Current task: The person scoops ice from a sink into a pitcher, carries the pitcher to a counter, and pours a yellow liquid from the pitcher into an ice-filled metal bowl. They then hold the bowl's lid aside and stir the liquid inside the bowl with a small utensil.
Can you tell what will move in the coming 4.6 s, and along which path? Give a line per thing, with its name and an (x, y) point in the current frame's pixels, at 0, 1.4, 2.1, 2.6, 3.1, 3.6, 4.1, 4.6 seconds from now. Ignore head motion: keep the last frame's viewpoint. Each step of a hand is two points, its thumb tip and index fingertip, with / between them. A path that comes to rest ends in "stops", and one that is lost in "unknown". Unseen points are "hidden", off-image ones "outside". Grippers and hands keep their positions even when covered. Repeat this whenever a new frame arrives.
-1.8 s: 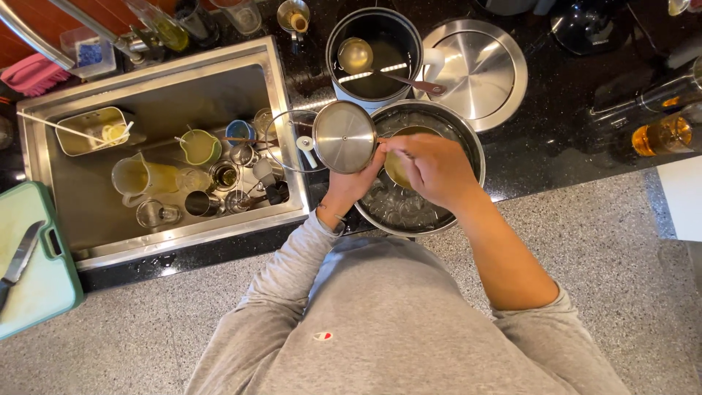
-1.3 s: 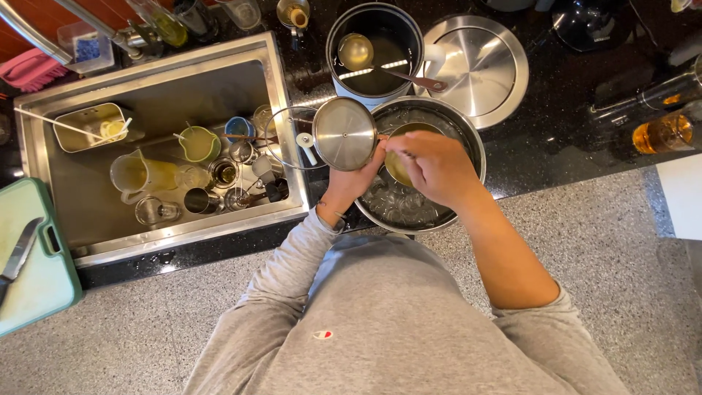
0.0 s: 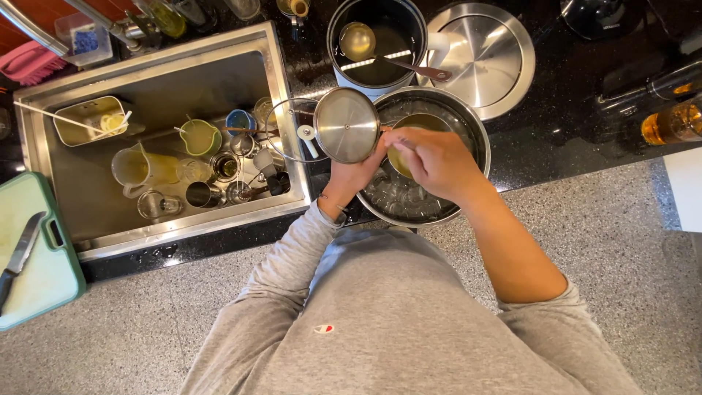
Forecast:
metal bar spoon with fork end: (405, 144) (439, 137) (423, 142) (426, 139) (419, 136) (417, 140) (421, 138) (423, 134)
right hand: (401, 142)/(388, 136) (428, 137)/(415, 122) (415, 144)/(398, 135) (409, 146)/(393, 137) (407, 145)/(394, 143) (411, 139)/(402, 139) (404, 147)/(395, 149) (416, 138)/(409, 138)

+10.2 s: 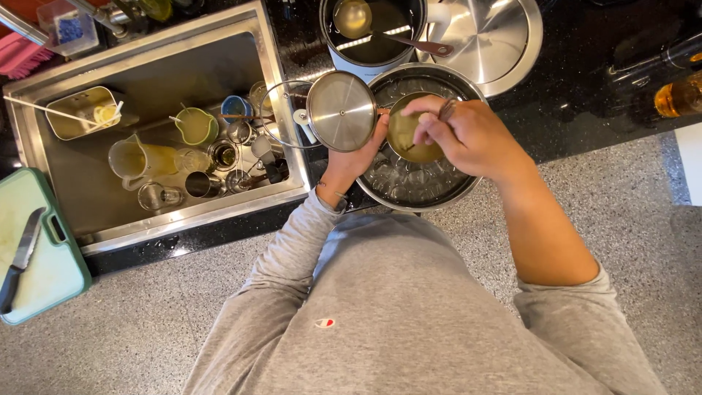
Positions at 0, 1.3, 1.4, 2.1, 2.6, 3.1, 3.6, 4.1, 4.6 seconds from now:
metal bar spoon with fork end: (438, 118) (390, 150) (391, 147) (428, 114) (439, 117) (425, 115) (427, 119) (414, 123) (422, 124)
right hand: (422, 118)/(411, 115) (386, 171)/(391, 145) (388, 159)/(405, 152) (419, 134)/(431, 139) (411, 134)/(414, 137) (414, 123)/(424, 126) (403, 139)/(411, 138) (413, 129)/(421, 129) (403, 142)/(406, 142)

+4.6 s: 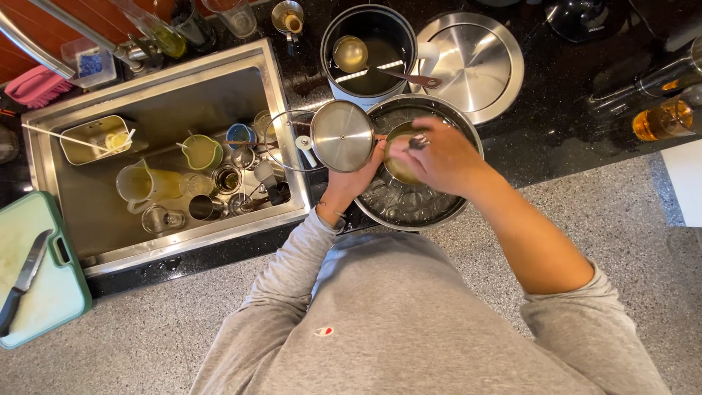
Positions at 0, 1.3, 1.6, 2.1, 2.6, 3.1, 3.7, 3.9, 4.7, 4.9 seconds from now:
metal bar spoon with fork end: (415, 145) (427, 137) (420, 145) (420, 147) (417, 142) (418, 142) (417, 143) (413, 143) (396, 156) (410, 150)
right hand: (397, 161)/(399, 162) (408, 143)/(384, 124) (412, 151)/(384, 150) (403, 146)/(388, 146) (397, 151)/(384, 151) (404, 148)/(384, 148) (404, 143)/(391, 148) (399, 155)/(388, 163) stops

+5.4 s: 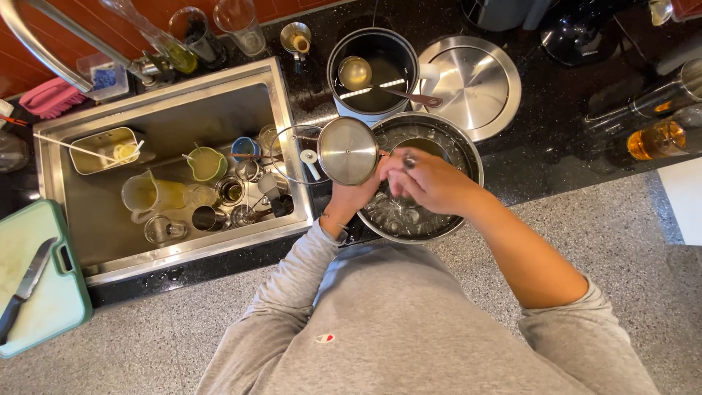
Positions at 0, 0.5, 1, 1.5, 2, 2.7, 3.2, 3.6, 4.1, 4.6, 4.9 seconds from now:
metal bar spoon with fork end: (408, 163) (399, 172) (397, 172) (411, 170) (392, 181) (399, 172) (393, 181) (402, 172) (391, 181) (397, 172) (400, 173)

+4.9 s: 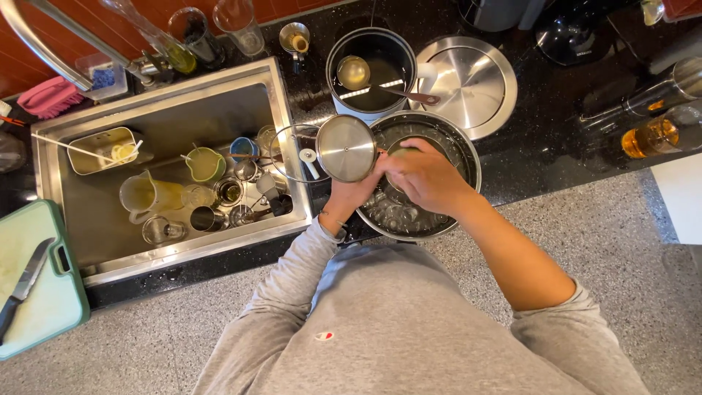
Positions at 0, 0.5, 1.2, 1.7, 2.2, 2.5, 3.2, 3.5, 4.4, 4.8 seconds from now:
metal bar spoon with fork end: (398, 172) (409, 169) (423, 156) (410, 160) (417, 166) (419, 153) (414, 162) (420, 152) (408, 152) (406, 153)
right hand: (393, 174)/(379, 172) (400, 169)/(394, 167) (404, 165)/(398, 166) (405, 161)/(400, 165) (406, 160)/(400, 161) (402, 163)/(399, 168) (406, 158)/(403, 162) (402, 158)/(399, 165) (402, 157)/(401, 163) (397, 158)/(390, 158)

